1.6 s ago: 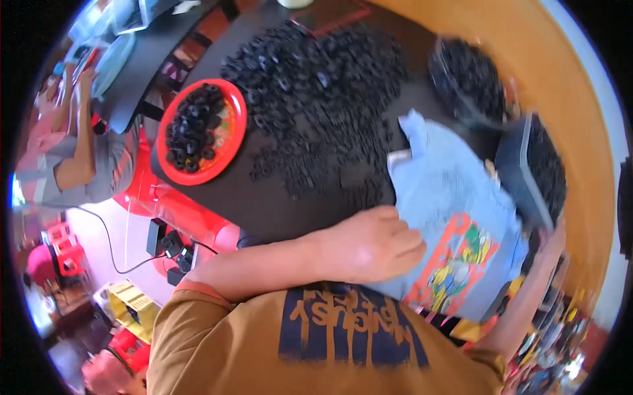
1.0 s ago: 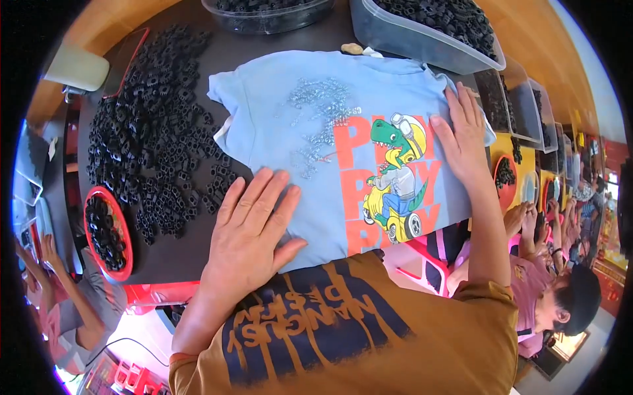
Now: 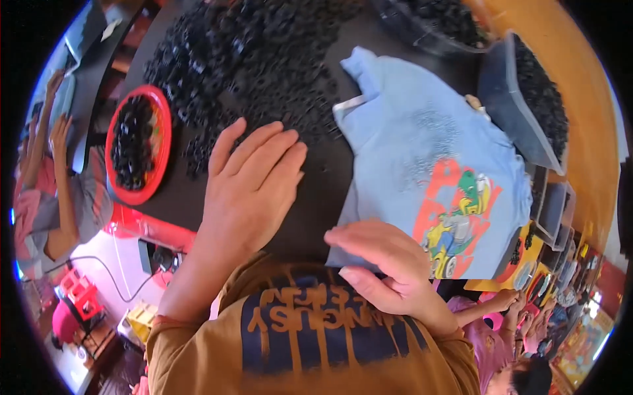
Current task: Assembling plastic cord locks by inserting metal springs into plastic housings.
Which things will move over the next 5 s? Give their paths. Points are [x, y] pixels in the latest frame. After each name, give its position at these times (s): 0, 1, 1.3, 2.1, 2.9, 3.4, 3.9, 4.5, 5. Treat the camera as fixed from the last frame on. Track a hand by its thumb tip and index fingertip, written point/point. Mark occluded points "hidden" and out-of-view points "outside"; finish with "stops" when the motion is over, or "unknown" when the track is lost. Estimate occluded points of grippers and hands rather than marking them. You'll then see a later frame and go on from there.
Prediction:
black cord lock housing: hidden hidden hidden hidden [370, 220] [397, 251] [395, 244] [399, 245] [401, 240]
small metal spring: hidden hidden hidden hidden hidden hidden hidden [377, 171] [386, 185]
left hand: [287, 176]/[297, 152] [307, 145]/[310, 135] [339, 154]/[339, 149] [210, 97]/[207, 89] [351, 221]/[365, 209] [364, 203]/[367, 194] [381, 191]/[395, 180] [365, 177]/[375, 166] [372, 189]/[378, 185]
right hand: [350, 263]/[347, 233] [331, 255]/[323, 241] [335, 256]/[324, 242] [336, 249]/[324, 238] [379, 238]/[382, 200] [390, 259]/[402, 237] [389, 254]/[395, 231] [387, 255]/[398, 234] [388, 251]/[403, 228]

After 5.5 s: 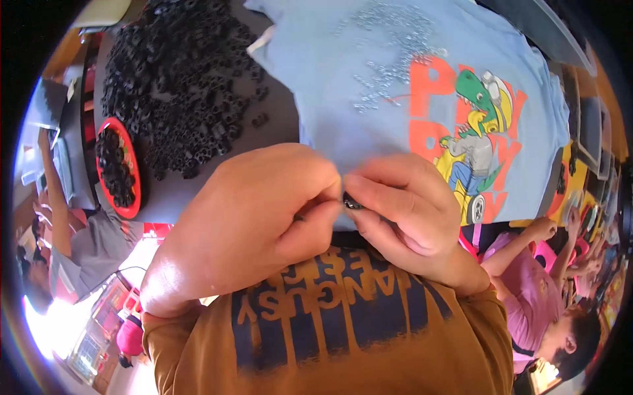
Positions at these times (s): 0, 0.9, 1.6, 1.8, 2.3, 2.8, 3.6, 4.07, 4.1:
black cord lock housing: [352, 201] [344, 189] [344, 188] [344, 186] [346, 190] [350, 191] [353, 201] hidden hidden
small metal spring: [348, 202] [342, 188] [340, 187] [339, 185] hidden hidden hidden hidden hidden
black cord lock plunger: hidden hidden [320, 174] [316, 176] [331, 185] [344, 187] hidden hidden hidden
left hand: [317, 204]/[315, 200] [263, 137]/[261, 117] [306, 182]/[320, 159] [305, 184]/[319, 163] [315, 190]/[325, 174] [318, 191]/[335, 174] [336, 207]/[344, 172] unknown
right hand: [353, 209]/[351, 184] [336, 209]/[334, 172] [336, 207]/[338, 177] [342, 205]/[338, 176] [336, 207]/[337, 185] [337, 208]/[339, 188] [342, 215]/[336, 195] [357, 196]/[341, 167] [358, 195]/[342, 166]

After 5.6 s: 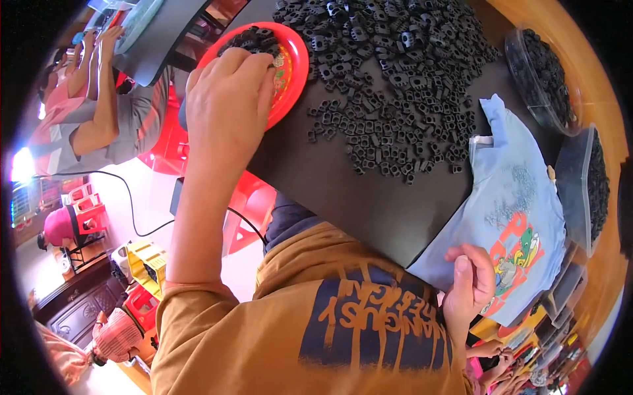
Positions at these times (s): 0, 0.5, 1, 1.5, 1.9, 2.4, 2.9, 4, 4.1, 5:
black cord lock housing: hidden hidden hidden hidden hidden [467, 258] [468, 257] [459, 271] [456, 272] [487, 262]
left hand: [274, 74]/[269, 69] [273, 80]/[275, 74] [275, 57]/[275, 51] [261, 56]/[267, 44] [396, 186]/[427, 154] [450, 225]/[474, 212] [446, 168]/[458, 156] [496, 186]/[502, 190] [499, 197]/[499, 198] [488, 220]/[491, 218]
right hand: [460, 261]/[464, 246] [457, 261]/[462, 247] [456, 262]/[460, 248] [451, 262]/[455, 248] [452, 266]/[460, 234] [465, 273]/[470, 252] [462, 270]/[471, 253] [455, 283]/[465, 267] [451, 286]/[463, 268] [482, 274]/[488, 260]

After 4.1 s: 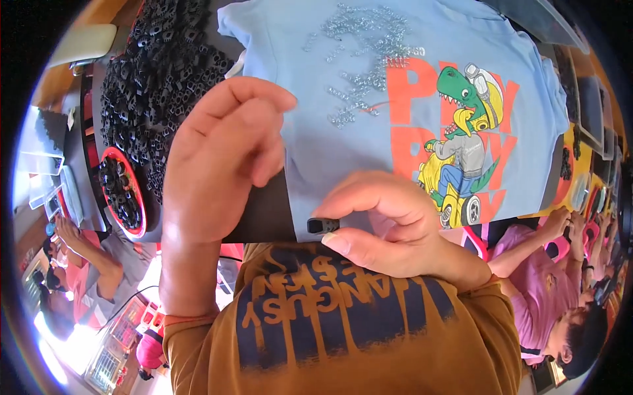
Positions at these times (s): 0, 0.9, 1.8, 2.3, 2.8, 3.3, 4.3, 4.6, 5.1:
black cord lock housing: [322, 225] [357, 186] [336, 204] [340, 202] [334, 204] [336, 196] [339, 199] [328, 210] [335, 214]
small metal spring: hidden [315, 136] [329, 204] [334, 201] [326, 204] [327, 194] hidden hidden hidden
black cord lock plunger: hidden hidden [248, 176] [314, 187] [313, 185] [312, 183] [327, 194] [320, 204] [328, 210]
left hand: [249, 116]/[283, 102] [274, 149]/[275, 143] [255, 209]/[285, 159] [291, 199]/[315, 151] [292, 209]/[314, 147] [298, 189]/[286, 117] [307, 204]/[314, 189] [300, 213]/[304, 203] [306, 224]/[308, 214]
right hand: [334, 242]/[324, 216] [361, 207]/[356, 182] [337, 225]/[333, 196] [344, 224]/[336, 192] [336, 219]/[333, 197] [338, 215]/[336, 189] [338, 215]/[336, 198] [329, 225]/[330, 208] [331, 233]/[330, 220]

